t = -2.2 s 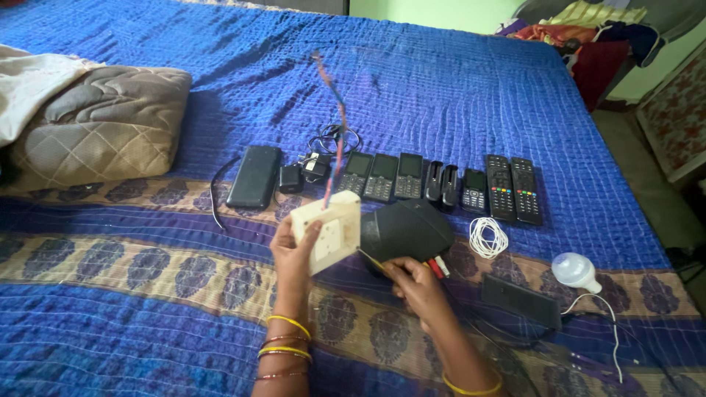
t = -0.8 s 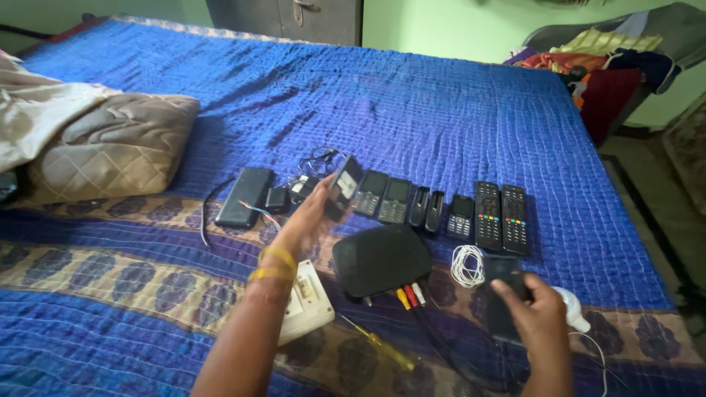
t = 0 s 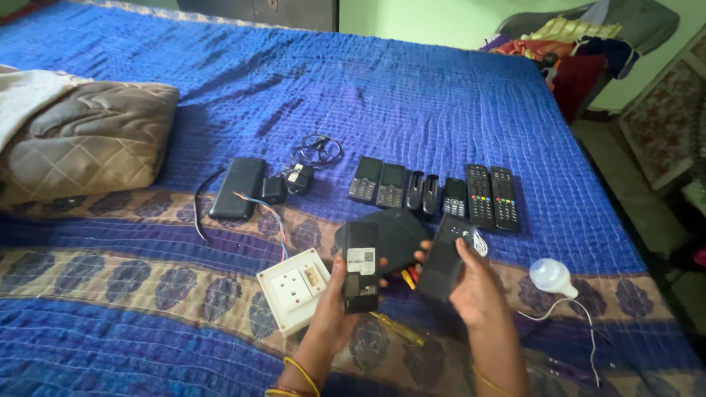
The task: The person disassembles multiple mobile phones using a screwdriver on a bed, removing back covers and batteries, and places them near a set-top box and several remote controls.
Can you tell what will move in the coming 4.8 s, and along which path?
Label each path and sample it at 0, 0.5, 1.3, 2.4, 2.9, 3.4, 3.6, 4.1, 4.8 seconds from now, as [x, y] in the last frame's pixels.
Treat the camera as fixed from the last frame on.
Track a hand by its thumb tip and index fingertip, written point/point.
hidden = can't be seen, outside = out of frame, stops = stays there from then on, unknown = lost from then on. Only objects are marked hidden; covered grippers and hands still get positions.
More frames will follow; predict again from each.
black keypad phone: [361, 267] [355, 264] [342, 263] [331, 260] [340, 264] [344, 269] [344, 269] [350, 267] [347, 262]
black phone back cover: [445, 258] [434, 262] [350, 268] [386, 249] [375, 256] [360, 261] [359, 262] [354, 265] [349, 260]
left hand: [337, 259]/[367, 251] [331, 256]/[367, 252] [330, 264]/[358, 246] [319, 247]/[335, 240] [308, 249]/[339, 233] [327, 253]/[357, 245] [329, 252]/[355, 242] [325, 252]/[358, 243] [334, 257]/[338, 231]
right hand: [464, 241]/[437, 242] [452, 242]/[418, 237] [355, 285]/[361, 244] [410, 272]/[410, 258] [399, 277]/[398, 264] [386, 284]/[383, 269] [382, 284]/[380, 269] [372, 290]/[373, 266] [350, 304]/[358, 261]

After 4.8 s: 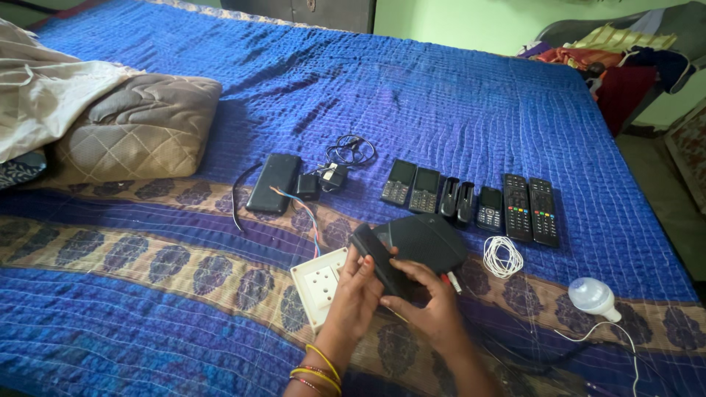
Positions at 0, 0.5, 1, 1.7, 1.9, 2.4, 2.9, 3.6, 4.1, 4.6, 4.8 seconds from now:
black keypad phone: [381, 262] [376, 264] [383, 268] [406, 270] [407, 269] [408, 271] [418, 274] [415, 285] [402, 273] [400, 265] [398, 259]
black phone back cover: [382, 260] [377, 262] [383, 266] [406, 267] [407, 266] [408, 268] [418, 271] [415, 283] [402, 271] hidden hidden
left hand: [368, 256]/[372, 230] [361, 255]/[345, 226] [366, 259]/[349, 238] [369, 272]/[372, 258] [370, 271]/[373, 260] [371, 272]/[373, 265] [391, 278]/[395, 264] [396, 287]/[394, 275] [384, 275]/[381, 265] [380, 257]/[381, 258] [361, 253]/[366, 255]
right hand: [381, 304]/[391, 262] [394, 286]/[394, 260] [402, 282]/[400, 265] [423, 286]/[427, 268] [422, 286]/[428, 269] [420, 287]/[425, 271] [429, 281]/[439, 261] [413, 298]/[419, 280] [436, 275]/[427, 264] [445, 264]/[436, 247] [434, 271]/[432, 254]

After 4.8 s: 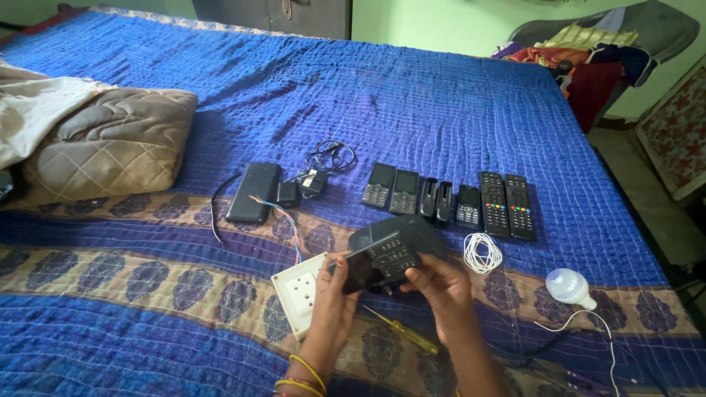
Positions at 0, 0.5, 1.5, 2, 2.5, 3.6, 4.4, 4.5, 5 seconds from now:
black keypad phone: [375, 262] [382, 274] [373, 238] [386, 239] [388, 240] [417, 258] [401, 259] [393, 258] [412, 259]
black phone back cover: hidden hidden [372, 235] [385, 234] [388, 235] [418, 254] [415, 253] stops
left hand: [339, 259]/[345, 260] [382, 288]/[378, 260] [343, 232]/[345, 223] [367, 241]/[364, 228] [369, 243]/[368, 231] [391, 267]/[398, 245] [404, 265]/[390, 248] [408, 261]/[399, 249] [397, 265]/[392, 249]
right hand: [410, 272]/[408, 255] [391, 281]/[395, 261] [389, 249]/[390, 232] [402, 247]/[404, 234] [403, 245]/[406, 233] [451, 263]/[457, 246] [418, 271]/[413, 255] [416, 274]/[416, 256] [451, 255]/[444, 247]

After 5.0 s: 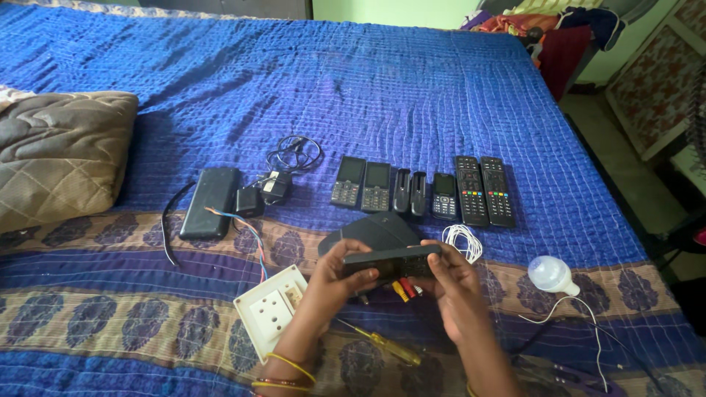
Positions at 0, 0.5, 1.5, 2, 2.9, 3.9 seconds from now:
yellow-handled screwdriver: [383, 344] [383, 344] [383, 344] [383, 344] [383, 344] [376, 326]
black keypad phone: [392, 264] [398, 263] [381, 261] [389, 279] [391, 319] [391, 319]
dark grey keypad phone: [347, 181] [347, 181] [347, 181] [347, 181] [357, 178] [310, 241]
left hand: [376, 273]/[369, 255] [388, 264]/[390, 255] [350, 240]/[353, 220] [334, 225]/[325, 204] [330, 189]/[359, 177] [307, 259]/[322, 232]
right hand: [433, 257]/[425, 247] [439, 254]/[428, 250] [395, 273]/[385, 254] [418, 260]/[409, 250] [434, 245]/[427, 238] [369, 340]/[369, 312]

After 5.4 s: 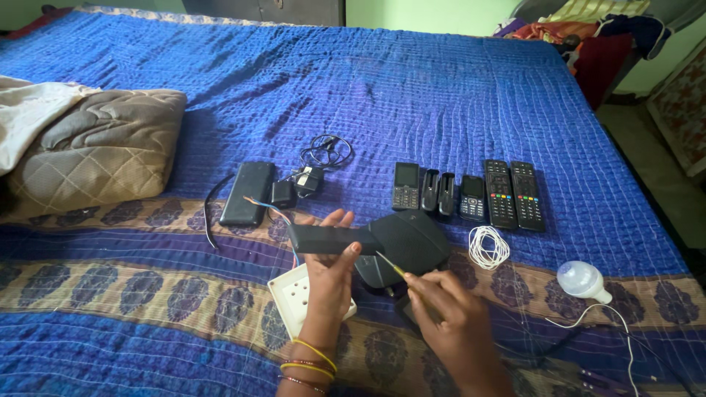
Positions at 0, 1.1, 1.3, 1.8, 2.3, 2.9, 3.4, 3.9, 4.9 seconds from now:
yellow-handled screwdriver: [410, 282] [409, 290] [412, 287] [417, 286] [408, 285] [395, 277] [400, 279] [392, 280] [379, 286]
dark grey keypad phone: [336, 240] [336, 247] [336, 247] [345, 242] [351, 247] [348, 249] [353, 248] [350, 249] [351, 254]
left hand: [357, 248]/[315, 216] [370, 259]/[333, 230] [364, 254]/[324, 222] [366, 255]/[331, 219] [364, 261]/[340, 229] [363, 261]/[340, 228] [368, 262]/[348, 220] [362, 260]/[343, 222] [309, 271]/[338, 238]
right hand: [411, 295]/[408, 276] [403, 299]/[403, 282] [405, 296]/[404, 279] [413, 295]/[411, 277] [409, 299]/[407, 279] [405, 294]/[399, 280] [407, 298]/[406, 280] [404, 297]/[395, 284] [386, 309]/[384, 288]

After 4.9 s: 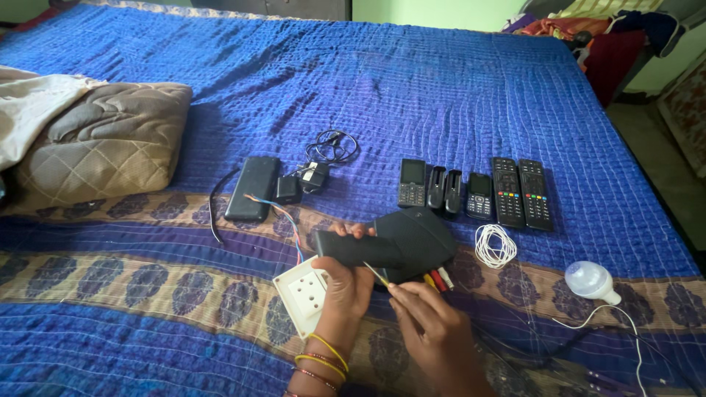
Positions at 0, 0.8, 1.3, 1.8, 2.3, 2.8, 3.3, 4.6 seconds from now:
yellow-handled screwdriver: [386, 283] [395, 287] [425, 282] [420, 290] [404, 278] [421, 281] [424, 288] [438, 271]
dark grey keypad phone: [357, 250] [355, 248] [362, 240] [363, 247] [361, 242] [361, 242] [371, 244] [378, 269]
left hand: [316, 267]/[344, 234] [343, 258]/[347, 238] [390, 261]/[365, 218] [398, 270]/[372, 228] [398, 259]/[365, 232] [394, 260]/[362, 230] [402, 269]/[375, 232] [362, 238]/[398, 238]
right hand: [392, 306]/[391, 285] [391, 300]/[395, 288] [420, 292]/[417, 276] [417, 301]/[412, 283] [408, 296]/[410, 280] [419, 291]/[418, 272] [418, 296]/[415, 275] [440, 282]/[436, 258]

